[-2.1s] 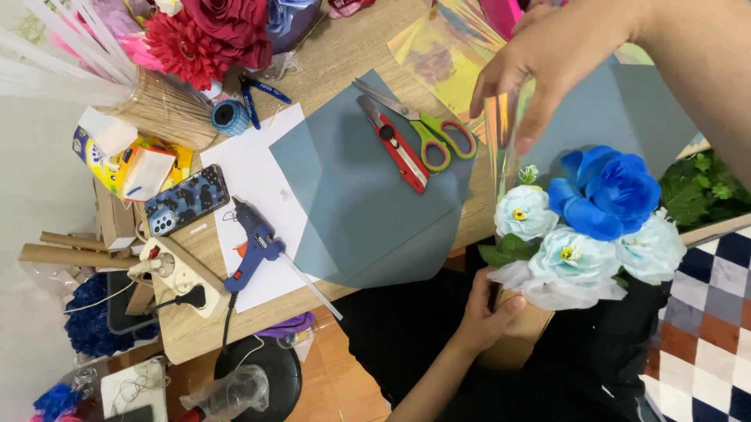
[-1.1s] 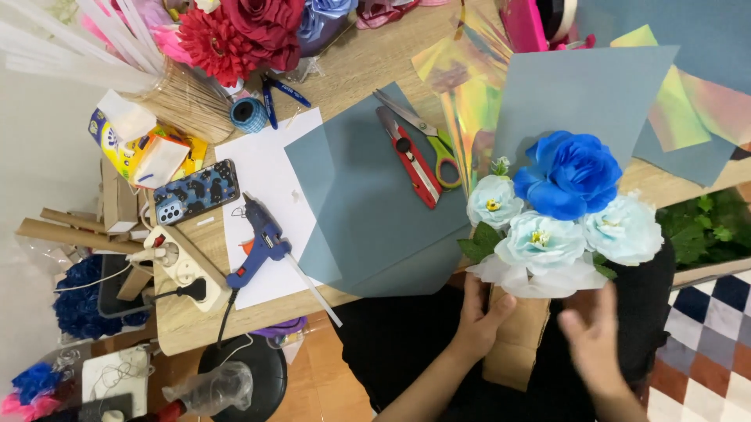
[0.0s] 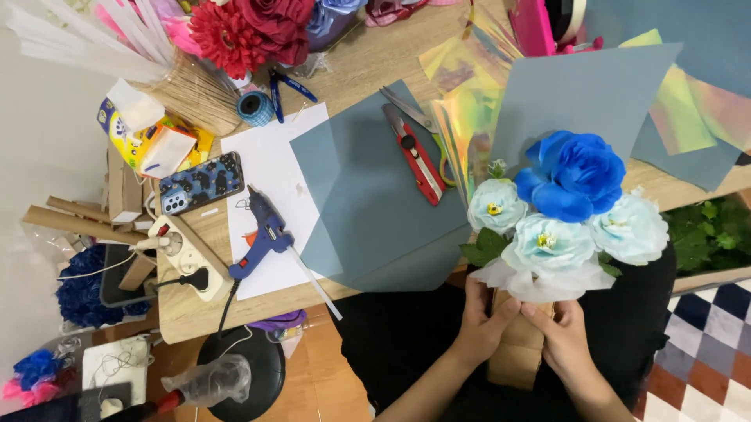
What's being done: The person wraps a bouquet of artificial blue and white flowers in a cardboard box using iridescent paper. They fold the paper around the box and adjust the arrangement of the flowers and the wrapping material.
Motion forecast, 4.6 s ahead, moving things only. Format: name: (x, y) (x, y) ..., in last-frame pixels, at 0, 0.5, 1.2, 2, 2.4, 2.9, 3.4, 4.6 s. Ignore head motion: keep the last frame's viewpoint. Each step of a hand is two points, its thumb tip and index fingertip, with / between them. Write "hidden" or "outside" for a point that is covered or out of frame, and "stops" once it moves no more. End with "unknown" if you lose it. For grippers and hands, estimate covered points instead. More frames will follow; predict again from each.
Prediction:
blue and white flower bouquet in cardboard box with wrapping: (549, 225) (564, 221) (561, 215) (544, 203) (475, 224) (450, 231) (546, 204) (582, 195)
left hand: (513, 302)/(498, 268) (510, 298)/(502, 269) (508, 290)/(498, 257) (533, 287)/(493, 242) (501, 291)/(480, 247) (488, 279)/(477, 239) (498, 261)/(491, 239) (500, 247)/(492, 230)
right hand: (526, 304)/(530, 276) (526, 303)/(526, 274) (517, 298)/(523, 267) (517, 285)/(519, 265) (490, 308)/(532, 258) (475, 302)/(520, 244) (513, 283)/(537, 238) (533, 275)/(538, 235)

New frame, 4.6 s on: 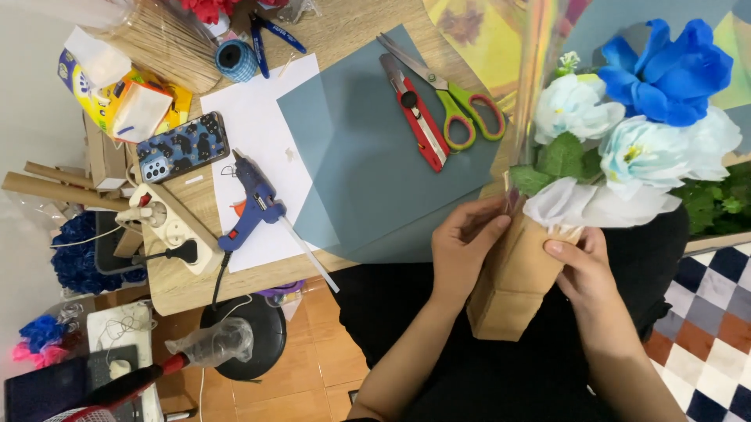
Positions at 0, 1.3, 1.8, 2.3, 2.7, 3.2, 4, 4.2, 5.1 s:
blue and white flower bouquet in cardboard box with wrapping: (604, 158) (576, 175) (569, 170) (434, 163) (176, 369) outside outside outside outside
left hand: (511, 217)/(502, 199) (481, 216)/(486, 214) (522, 249)/(498, 202) (425, 273)/(390, 241) outside outside outside outside outside
right hand: (541, 244)/(549, 202) (518, 257)/(532, 216) (523, 254)/(534, 204) (428, 259)/(420, 206) (286, 392)/(266, 368) outside outside outside/(205, 417) (249, 380)/(238, 364)

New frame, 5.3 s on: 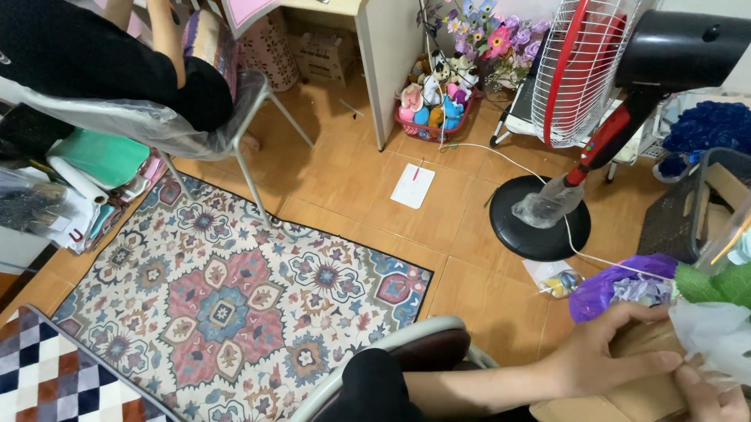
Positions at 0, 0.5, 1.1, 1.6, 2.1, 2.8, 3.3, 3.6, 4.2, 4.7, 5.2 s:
blue and white flower bouquet in cardboard box with wrapping: (698, 334) (698, 254) (694, 258) (696, 258) (533, 183) (527, 206) (679, 291) outside outside outside outside
left hand: (667, 359)/(666, 315) (646, 329)/(626, 294) (647, 333)/(626, 298) (649, 334)/(628, 294) (520, 264)/(499, 244) (493, 290)/(479, 265) (581, 349)/(580, 320) (701, 408)/(698, 380) outside outside outside
right hand: (677, 365)/(688, 349) (663, 335)/(670, 328) (664, 340)/(673, 341) (664, 340)/(670, 331) (532, 262)/(527, 243) (508, 289)/(503, 266) (590, 353)/(618, 321) (692, 409)/(718, 390) outside outside outside

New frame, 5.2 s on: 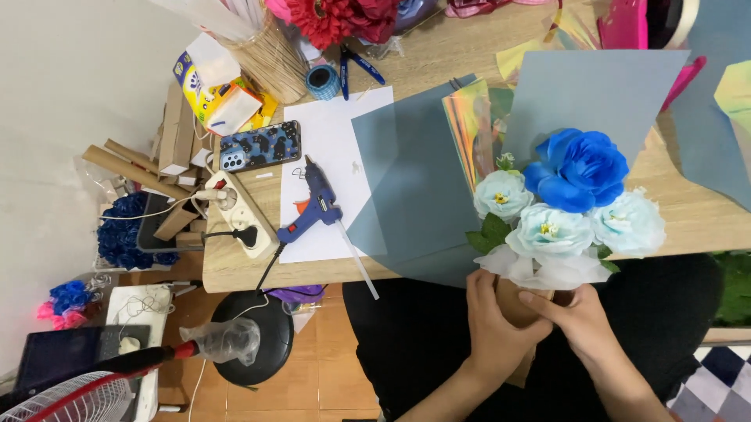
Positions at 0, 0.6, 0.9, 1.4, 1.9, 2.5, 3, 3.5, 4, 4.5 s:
blue and white flower bouquet in cardboard box with wrapping: (560, 215) (566, 217) (571, 220) (574, 224) (565, 226) (569, 228) (562, 224) (559, 224) (559, 222) (539, 215)
left hand: (549, 315)/(503, 273) (540, 313)/(491, 268) (538, 314)/(493, 264) (536, 314)/(497, 262) (537, 306)/(497, 266) (538, 309)/(499, 269) (538, 310)/(488, 268) (537, 310)/(497, 267) (538, 312)/(496, 265) (545, 307)/(488, 249)
right hand: (524, 294)/(528, 262) (522, 295)/(536, 251) (522, 298)/(531, 265) (521, 302)/(529, 265) (516, 303)/(524, 264) (520, 299)/(530, 259) (519, 300)/(530, 258) (518, 299)/(529, 254) (517, 297)/(530, 251) (508, 296)/(532, 247)

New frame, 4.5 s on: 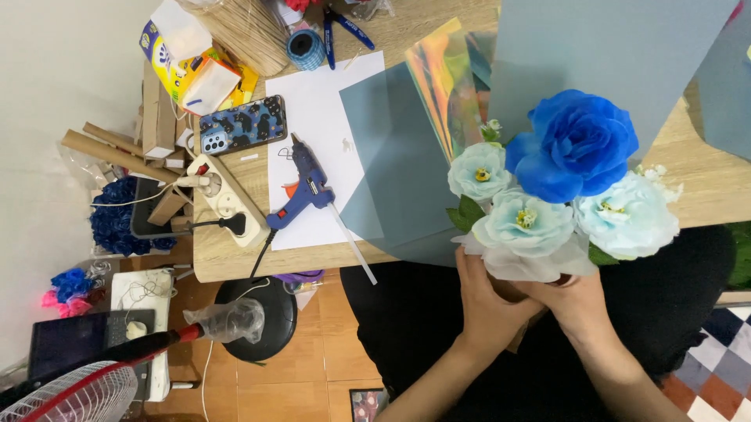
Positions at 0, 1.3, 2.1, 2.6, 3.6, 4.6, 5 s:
blue and white flower bouquet in cardboard box with wrapping: (546, 190) (396, 237) (579, 175) (563, 177) (599, 179) (611, 166) (616, 176)
left hand: (551, 290)/(490, 229) (473, 296)/(464, 230) (539, 265)/(479, 220) (525, 273)/(469, 222) (541, 271)/(510, 231) (560, 282)/(526, 225) (569, 293)/(521, 233)
right hand: (512, 278)/(537, 223) (480, 297)/(493, 241) (523, 260)/(524, 243) (522, 268)/(520, 233) (564, 254)/(547, 217) (609, 238)/(559, 207) (604, 252)/(578, 204)

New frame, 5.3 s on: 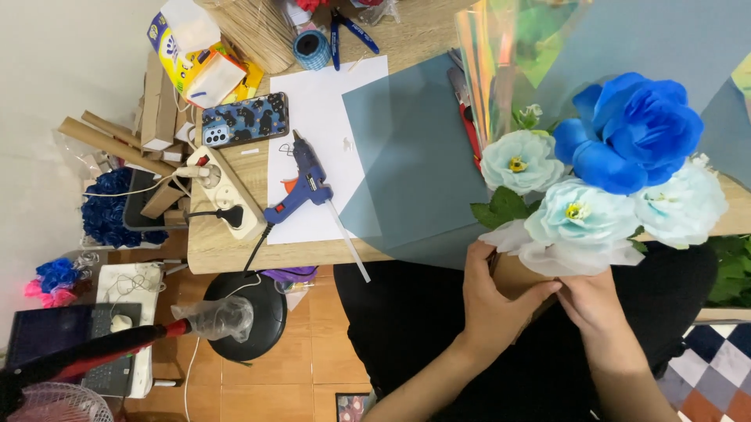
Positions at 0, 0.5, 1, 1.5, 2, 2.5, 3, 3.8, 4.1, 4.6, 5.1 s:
blue and white flower bouquet in cardboard box with wrapping: (587, 193) (583, 188) (557, 177) (523, 162) (487, 139) (558, 144) (601, 146) (566, 171) (572, 177) (570, 160) (562, 163)
left hand: (554, 286)/(502, 243) (550, 279)/(499, 233) (551, 279)/(492, 225) (530, 268)/(488, 224) (496, 231)/(461, 193) (483, 241)/(492, 191) (581, 285)/(520, 202) (528, 269)/(500, 221) (526, 268)/(496, 224) (531, 265)/(492, 225) (541, 265)/(489, 223)
right hand: (578, 253)/(561, 210) (565, 247)/(555, 208) (551, 245)/(547, 207) (541, 250)/(536, 238) (518, 208)/(510, 184) (554, 202)/(541, 192) (561, 210)/(543, 192) (556, 247)/(555, 209) (553, 259)/(563, 207) (560, 246)/(545, 213) (553, 251)/(540, 219)

